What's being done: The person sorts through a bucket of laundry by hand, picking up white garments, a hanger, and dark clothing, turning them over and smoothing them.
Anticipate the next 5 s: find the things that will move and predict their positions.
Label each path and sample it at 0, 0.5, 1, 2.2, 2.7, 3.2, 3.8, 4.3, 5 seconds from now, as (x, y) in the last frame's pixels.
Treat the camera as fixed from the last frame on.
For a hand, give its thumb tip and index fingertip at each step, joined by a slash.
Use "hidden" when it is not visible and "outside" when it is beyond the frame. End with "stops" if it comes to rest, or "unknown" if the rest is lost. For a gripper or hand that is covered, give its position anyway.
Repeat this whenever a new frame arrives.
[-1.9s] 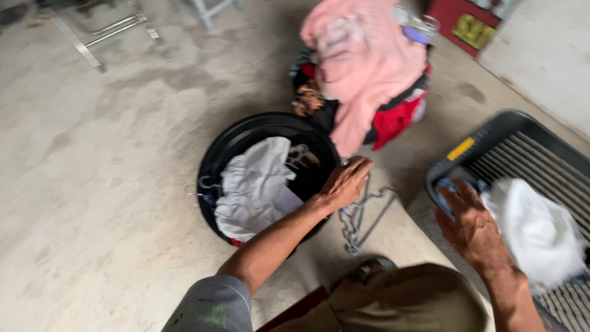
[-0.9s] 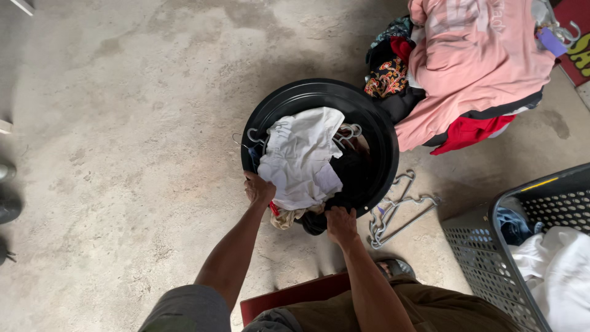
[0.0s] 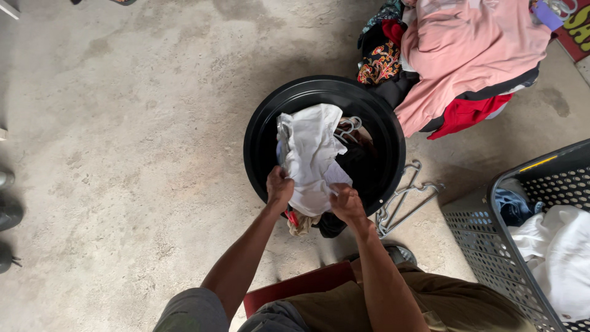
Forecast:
round black laundry basin: (324, 149) (324, 149) (324, 149) (324, 149) (332, 159) (330, 166) (315, 172) (342, 158) outside
white elastic-waist shorts: (310, 157) (332, 147) (334, 157) (350, 180) (345, 177) stops
left hand: (286, 184)/(286, 179) (336, 186)/(325, 177) (332, 164)/(319, 167) (314, 190)/(306, 183) (275, 195)/(257, 189) (269, 192)/(257, 187) (247, 201)/(238, 193) (245, 179)/(236, 171) (457, 209)/(450, 181)
right hand: (336, 198)/(334, 183) (336, 160)/(333, 156) (328, 180)/(328, 165) (333, 206)/(337, 195) (369, 203)/(373, 200) (378, 216)/(386, 219) (371, 214)/(376, 213) (422, 239)/(422, 241) outside

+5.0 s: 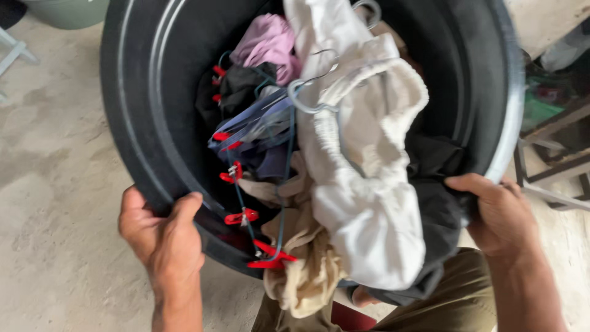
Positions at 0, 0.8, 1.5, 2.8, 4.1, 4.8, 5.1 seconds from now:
round black laundry basin: (309, 115) (448, 272) (437, 252) (413, 188) (404, 186) (398, 193) (398, 193)
white elastic-waist shorts: (360, 143) (360, 143) (360, 143) (360, 143) (360, 143) (360, 143) (445, 168)
left hand: (193, 192)/(169, 183) (314, 277)/(293, 254) (330, 253)/(312, 246) (332, 201)/(317, 196) (338, 189)/(325, 191) (357, 192)/(337, 170) (380, 200)/(376, 189)
right hand: (456, 178)/(453, 168) outside outside (473, 249)/(474, 246) (452, 238)/(453, 237) (439, 227)/(460, 212) (377, 222)/(406, 213)

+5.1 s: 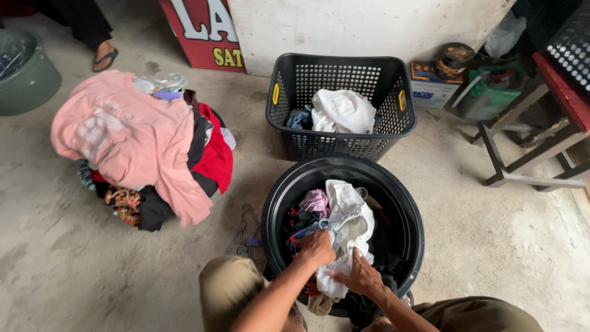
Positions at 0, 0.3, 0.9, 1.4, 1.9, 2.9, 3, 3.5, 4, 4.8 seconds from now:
round black laundry basin: (342, 235) (342, 235) (342, 235) (342, 235) (342, 235) (341, 227) (341, 220) (344, 197) (343, 191) (343, 191)
white elastic-waist shorts: (347, 232) (345, 237) (363, 214) (352, 210) (356, 220) (334, 210) (334, 206) (335, 191) (346, 204) (329, 186)
gray plastic hanger: (341, 231) (346, 227) (360, 192) (349, 182) (352, 193) hidden hidden (325, 175) (340, 173) hidden
left hand: (327, 249)/(321, 237) (333, 227)/(336, 217) (332, 192)/(326, 168) (338, 177)/(334, 158) (343, 186)/(340, 185) (333, 185)/(327, 177) (333, 184)/(328, 176) (331, 183)/(329, 176) (354, 179)/(353, 169) (329, 155)/(321, 148)
right hand: (334, 270)/(360, 248) (347, 265)/(349, 265) (382, 184)/(382, 183) (369, 180)/(369, 180) (375, 191)/(372, 189) (323, 299)/(321, 268) (325, 289)/(319, 261) (333, 260)/(331, 245) (353, 189)/(352, 156) (339, 205)/(343, 192)

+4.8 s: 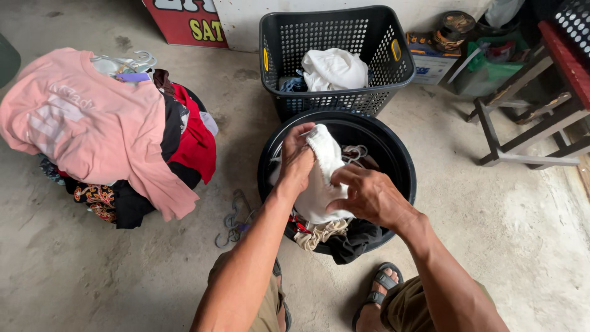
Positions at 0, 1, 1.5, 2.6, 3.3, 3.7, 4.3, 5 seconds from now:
white elastic-waist shorts: (323, 175) (346, 179) (348, 183) (379, 171) (367, 157) (363, 160) (344, 176) (358, 185)
gray plastic hanger: hidden (367, 164) (369, 163) (378, 153) (382, 157) (385, 180) (377, 198) (362, 136)
left hand: (321, 137)/(312, 129) (326, 162)/(343, 158) (355, 154)/(351, 156) (354, 176)/(353, 172) (356, 153)/(343, 155) (335, 140)/(330, 128) (334, 141)/(329, 139) (350, 143)/(359, 142)
right hand: (335, 197)/(339, 181) (386, 138)/(386, 132) (380, 136)/(381, 118) (416, 125)/(423, 130) (437, 116)/(423, 122) (421, 117)/(407, 125) (367, 141)/(373, 151) (420, 128)/(408, 131)

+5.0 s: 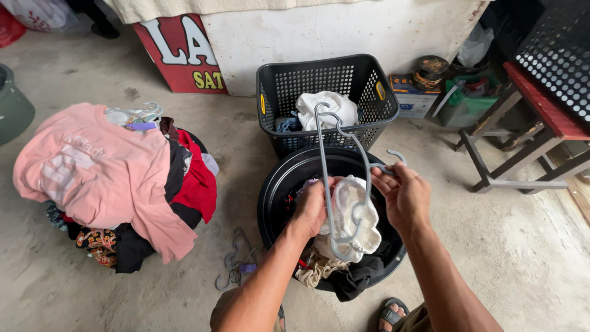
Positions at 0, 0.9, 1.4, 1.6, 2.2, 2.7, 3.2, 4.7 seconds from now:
white elastic-waist shorts: (350, 219) (333, 217) (361, 185) (360, 184) (343, 202) (344, 208) (337, 211) (338, 203)
gray plastic hanger: (346, 175) (297, 139) (227, 226) (226, 257) (219, 288) stops
left hand: (339, 180)/(348, 178) (288, 162)/(303, 171) (216, 250)/(214, 258) (220, 277)/(217, 285) (326, 195)/(309, 186) (311, 175)/(327, 171) (311, 171)/(316, 172) (321, 175)/(328, 174)
right hand: (401, 163)/(391, 166) (362, 194)/(359, 189) (395, 159)/(385, 148) (395, 159)/(384, 149) (370, 171)/(362, 173) (374, 184)/(385, 169) (368, 177)/(374, 160) (330, 194)/(329, 192)

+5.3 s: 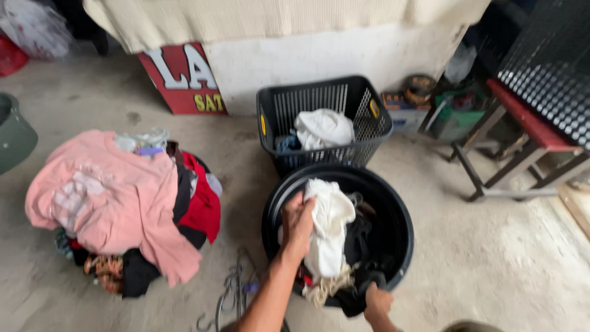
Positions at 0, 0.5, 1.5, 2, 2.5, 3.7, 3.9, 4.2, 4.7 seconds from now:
white elastic-waist shorts: (327, 226) (332, 233) (342, 246) (343, 241) (338, 248) (340, 222) (341, 207) (355, 209) (356, 221)
left hand: (315, 200)/(322, 197) (326, 203)/(333, 197) (344, 219)/(347, 213) (337, 214)/(338, 207) (334, 222)/(333, 218) (334, 208)/(350, 209) (350, 227)/(351, 203) (351, 220)/(351, 212) (346, 228)/(362, 224)
right hand: (372, 274)/(386, 292) (373, 269)/(387, 286) (356, 218)/(362, 213) (354, 209)/(360, 206) (348, 217)/(353, 213) (337, 225)/(337, 208) (354, 204)/(349, 194) (362, 205)/(354, 196) (358, 215)/(350, 205)

